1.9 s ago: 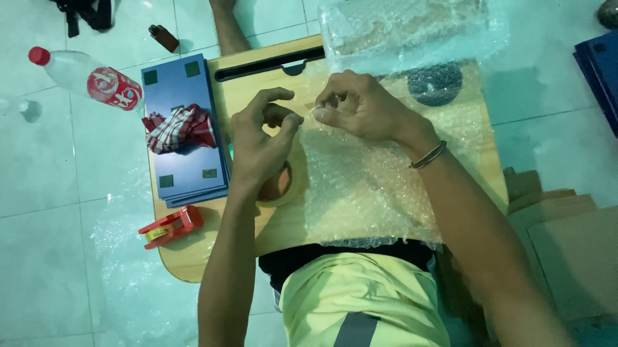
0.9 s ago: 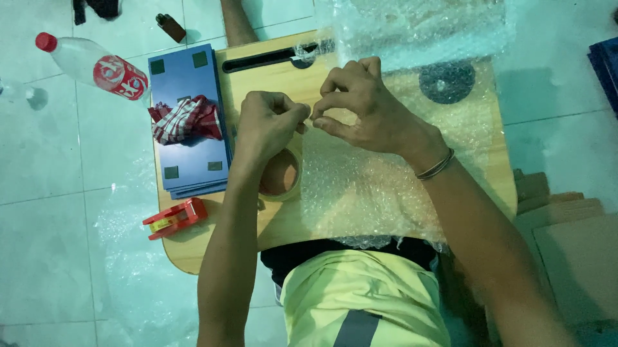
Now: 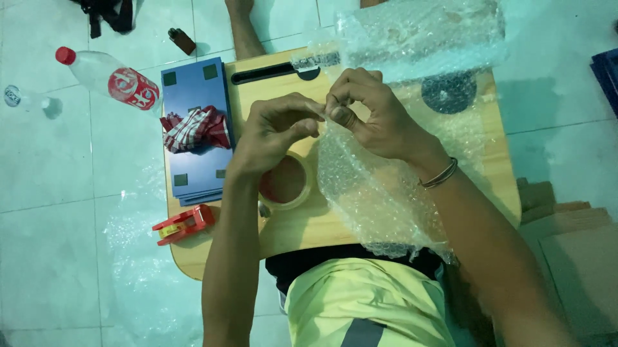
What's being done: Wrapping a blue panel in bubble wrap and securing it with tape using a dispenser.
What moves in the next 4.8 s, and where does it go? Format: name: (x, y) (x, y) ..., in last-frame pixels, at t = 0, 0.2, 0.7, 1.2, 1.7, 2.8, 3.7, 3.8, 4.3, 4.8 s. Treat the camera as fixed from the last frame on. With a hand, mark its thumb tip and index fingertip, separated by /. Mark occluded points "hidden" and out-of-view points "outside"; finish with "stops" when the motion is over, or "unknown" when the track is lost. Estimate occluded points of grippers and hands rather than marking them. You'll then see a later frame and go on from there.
left hand: (314, 121)/(322, 107) (328, 120)/(325, 100) (329, 115)/(323, 113) (306, 121)/(310, 124) (227, 195)/(226, 199) (249, 233)/(244, 224) (355, 255)/(364, 217) (363, 271)/(381, 210) (475, 91)/(483, 86) (492, 89)/(492, 89)
right hand: (325, 107)/(326, 113) (326, 104)/(328, 111) (325, 108)/(334, 109) (326, 108)/(330, 111) (326, 108)/(332, 107) (385, 76)/(357, 74) (502, 94)/(499, 90) (510, 94)/(508, 89) (512, 104)/(504, 92) (506, 94)/(506, 94)

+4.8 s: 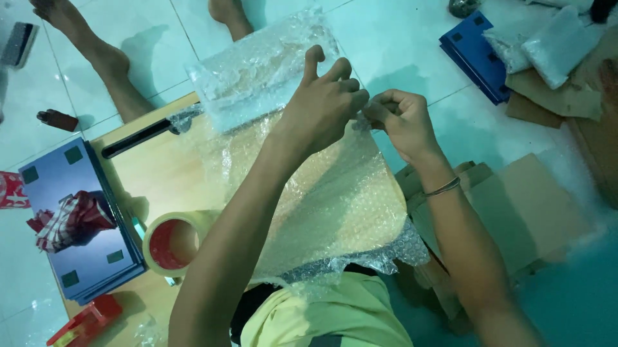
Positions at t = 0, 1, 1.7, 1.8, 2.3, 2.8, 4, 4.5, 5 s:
clear bubble wrap sheet: (309, 193) (307, 201) (295, 192) (295, 192) (295, 192) (301, 184) (299, 192) (300, 191) (302, 181)
left hand: (351, 108)/(351, 108) (360, 147)/(349, 131) (122, 340)/(124, 339) (139, 337)/(142, 338) outside/(150, 324) (323, 222)/(330, 203) (366, 137)/(367, 128) (371, 138)/(374, 131) (388, 144)/(373, 132)
right hand: (367, 108)/(367, 107) (382, 125)/(389, 116) (423, 189)/(405, 153) (424, 191)/(402, 153) (399, 127)/(395, 129) (397, 132)/(390, 137) (390, 135)/(386, 145) (407, 124)/(385, 140) (396, 121)/(388, 126)

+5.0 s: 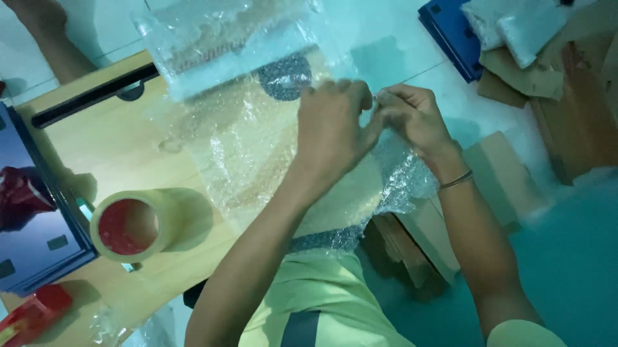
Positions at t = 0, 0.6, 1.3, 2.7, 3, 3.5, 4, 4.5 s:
clear bubble wrap sheet: (295, 154) (286, 155) (284, 160) (293, 168) (292, 168) (290, 165) (292, 168) (293, 170)
left hand: (381, 115)/(366, 104) (363, 122)/(363, 119) (352, 125)/(356, 123) (376, 129)/(367, 115) (371, 127)/(359, 126) (364, 120)/(353, 116) (375, 123)/(377, 112) (367, 108)/(363, 120)
right hand: (384, 96)/(376, 102) (374, 104)/(370, 114) (369, 110)/(368, 117) (373, 110)/(372, 127) (377, 111)/(375, 122) (374, 107)/(371, 117) (382, 112)/(377, 125) (378, 112)/(373, 121)

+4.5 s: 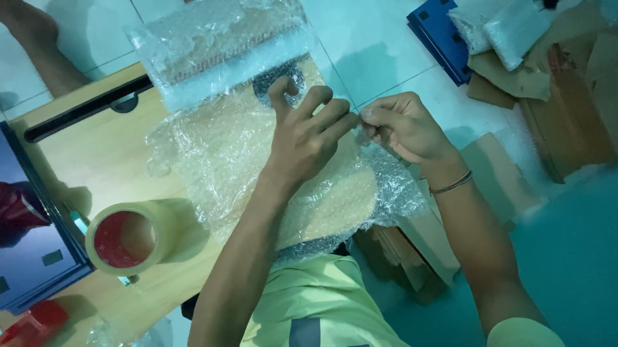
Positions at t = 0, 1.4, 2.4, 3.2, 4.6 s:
left hand: (357, 109)/(352, 121) (343, 130)/(342, 103) (341, 129)/(338, 106) (341, 150)/(328, 74) (166, 114)/(157, 96)
right hand: (369, 112)/(364, 122) (377, 109)/(364, 118) (358, 106)/(359, 96) (361, 121)/(357, 93) (292, 47)/(295, 0)

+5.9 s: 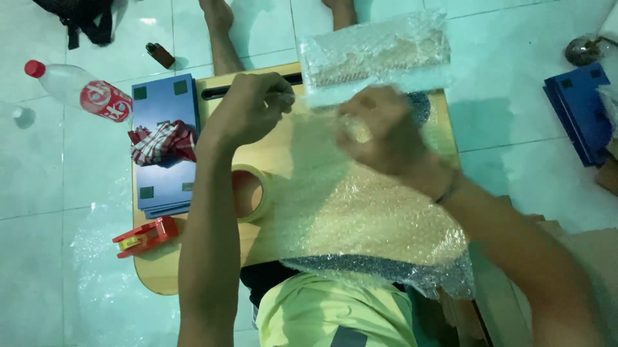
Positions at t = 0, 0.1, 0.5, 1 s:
left hand: (280, 104)/(289, 91) (284, 110)/(292, 93) (287, 102)/(284, 79) (340, 177)/(337, 149)
right hand: (337, 117)/(346, 104) (310, 125)/(320, 115) (304, 102)/(307, 100) (334, 79)/(331, 79)

